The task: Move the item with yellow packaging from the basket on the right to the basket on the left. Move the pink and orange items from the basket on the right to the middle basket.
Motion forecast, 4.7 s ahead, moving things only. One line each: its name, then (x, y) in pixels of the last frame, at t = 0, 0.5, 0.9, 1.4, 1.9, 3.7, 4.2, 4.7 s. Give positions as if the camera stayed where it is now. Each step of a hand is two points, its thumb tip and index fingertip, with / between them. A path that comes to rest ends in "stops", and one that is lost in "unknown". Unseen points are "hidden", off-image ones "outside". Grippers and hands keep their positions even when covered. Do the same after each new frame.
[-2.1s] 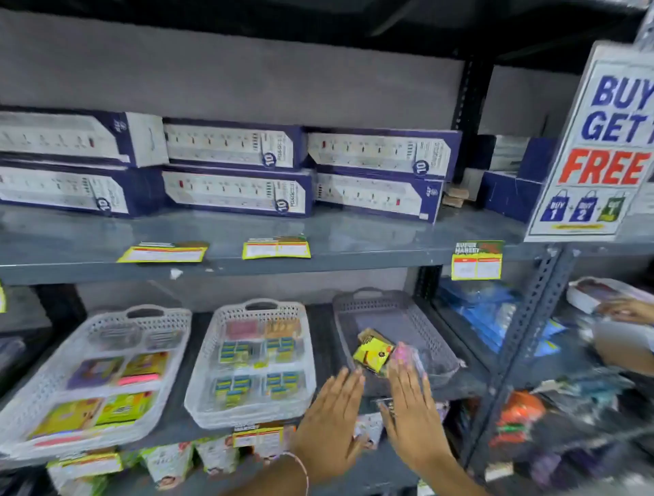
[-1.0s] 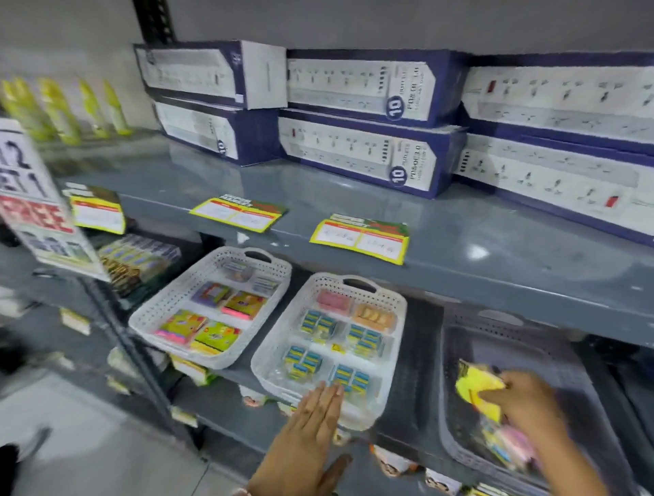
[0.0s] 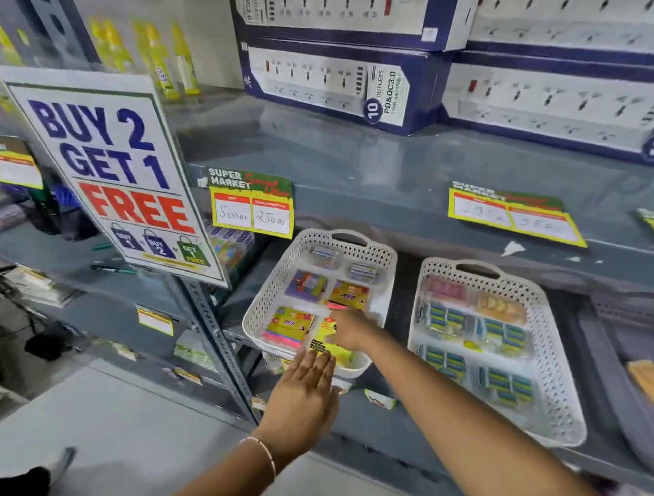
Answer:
left hand: (331, 396)/(328, 366) (342, 388)/(328, 361) (559, 453)/(539, 403) outside outside unknown
right hand: (328, 344)/(332, 324) (333, 342)/(338, 305) (628, 365)/(613, 355) outside outside (521, 425)/(568, 389) (515, 430)/(558, 391) outside

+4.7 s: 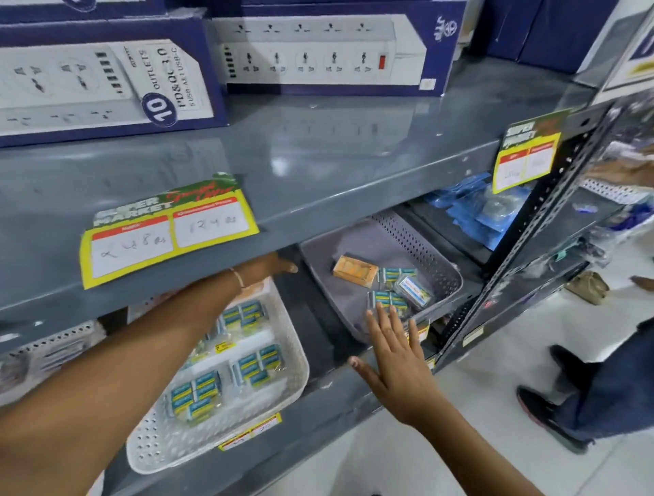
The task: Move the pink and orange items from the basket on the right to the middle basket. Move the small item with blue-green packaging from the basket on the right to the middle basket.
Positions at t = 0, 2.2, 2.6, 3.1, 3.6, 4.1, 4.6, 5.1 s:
clear box of orange items: (355, 271) (245, 277) (233, 283) stops
small clear box with blue-white label: (413, 291) (413, 291) (411, 284) (407, 285) (269, 275) (54, 348) (54, 354) (46, 356)
left hand: (298, 268)/(291, 238) (247, 296)/(237, 273) (367, 338)/(362, 301) (376, 358)/(370, 317) (241, 405)/(221, 359) outside outside outside
right hand: (352, 356)/(370, 307) (292, 403)/(302, 348) (416, 288)/(414, 281) (413, 309)/(421, 290) (274, 302)/(269, 272) (65, 363)/(49, 337) (51, 357)/(44, 347) (57, 367)/(45, 342)

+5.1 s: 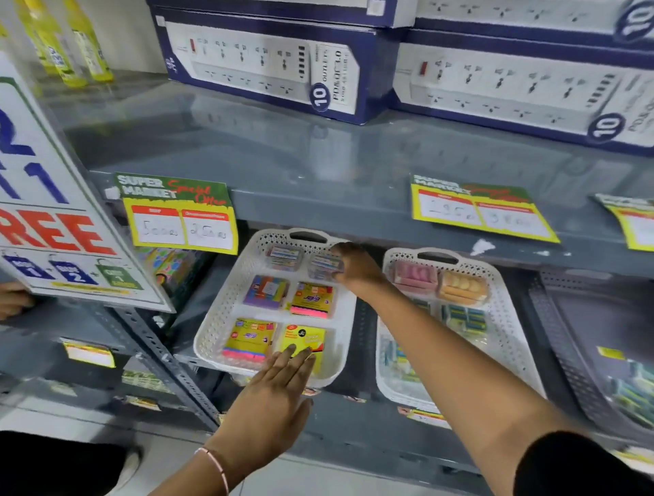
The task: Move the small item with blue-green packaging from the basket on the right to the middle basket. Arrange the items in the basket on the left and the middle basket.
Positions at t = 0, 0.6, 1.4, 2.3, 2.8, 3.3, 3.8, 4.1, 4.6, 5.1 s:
blue-green striped pack: (634, 401) (636, 386) (639, 362) (409, 357) stops
blue-green striped pack: (644, 375) (644, 375) (644, 375) (644, 375) (644, 375) outside (474, 362) (461, 365) (477, 371) (477, 371)
left hand: (311, 404)/(313, 360) (518, 460)/(513, 408) (491, 451)/(477, 407) (420, 439)/(413, 397) (505, 455)/(486, 409) (514, 470)/(505, 413) (482, 454)/(482, 409) (472, 475)/(475, 416) (315, 315)/(315, 320) (293, 306)/(282, 335)
right hand: (337, 275)/(335, 254) (575, 357)/(580, 333) (615, 358)/(628, 339) (417, 352)/(433, 352) (614, 357)/(616, 349) outside (497, 364)/(495, 349) (501, 358)/(489, 349) (391, 321)/(381, 322) (310, 305)/(300, 321)

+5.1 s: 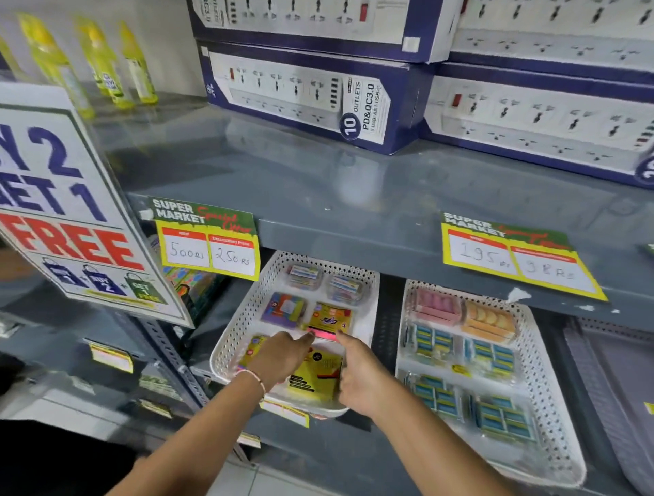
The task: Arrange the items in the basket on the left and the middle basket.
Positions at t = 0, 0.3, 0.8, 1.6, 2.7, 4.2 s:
blue-green striped pack: (434, 396) (434, 396) (434, 396) (434, 396) (440, 379) (407, 383)
blue-green striped pack: (503, 417) (503, 417) (503, 417) (503, 417) (503, 417) (483, 409)
left hand: (313, 329)/(299, 359) (316, 329)/(299, 353) (316, 293)/(316, 308) (382, 321)/(388, 314) (456, 407)/(449, 369) (484, 426)/(476, 409)
right hand: (330, 331)/(319, 347) (327, 334)/(318, 347) (348, 306)/(326, 321) (406, 339)/(402, 328) (454, 382)/(450, 374) (516, 449)/(497, 406)

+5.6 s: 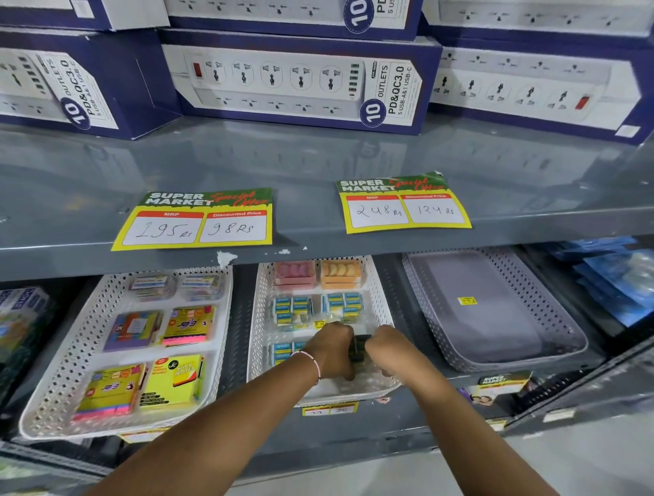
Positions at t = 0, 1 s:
left hand: (351, 378)/(346, 356) (273, 413)/(264, 388)
right hand: (376, 349)/(371, 352) (395, 386)/(391, 348)

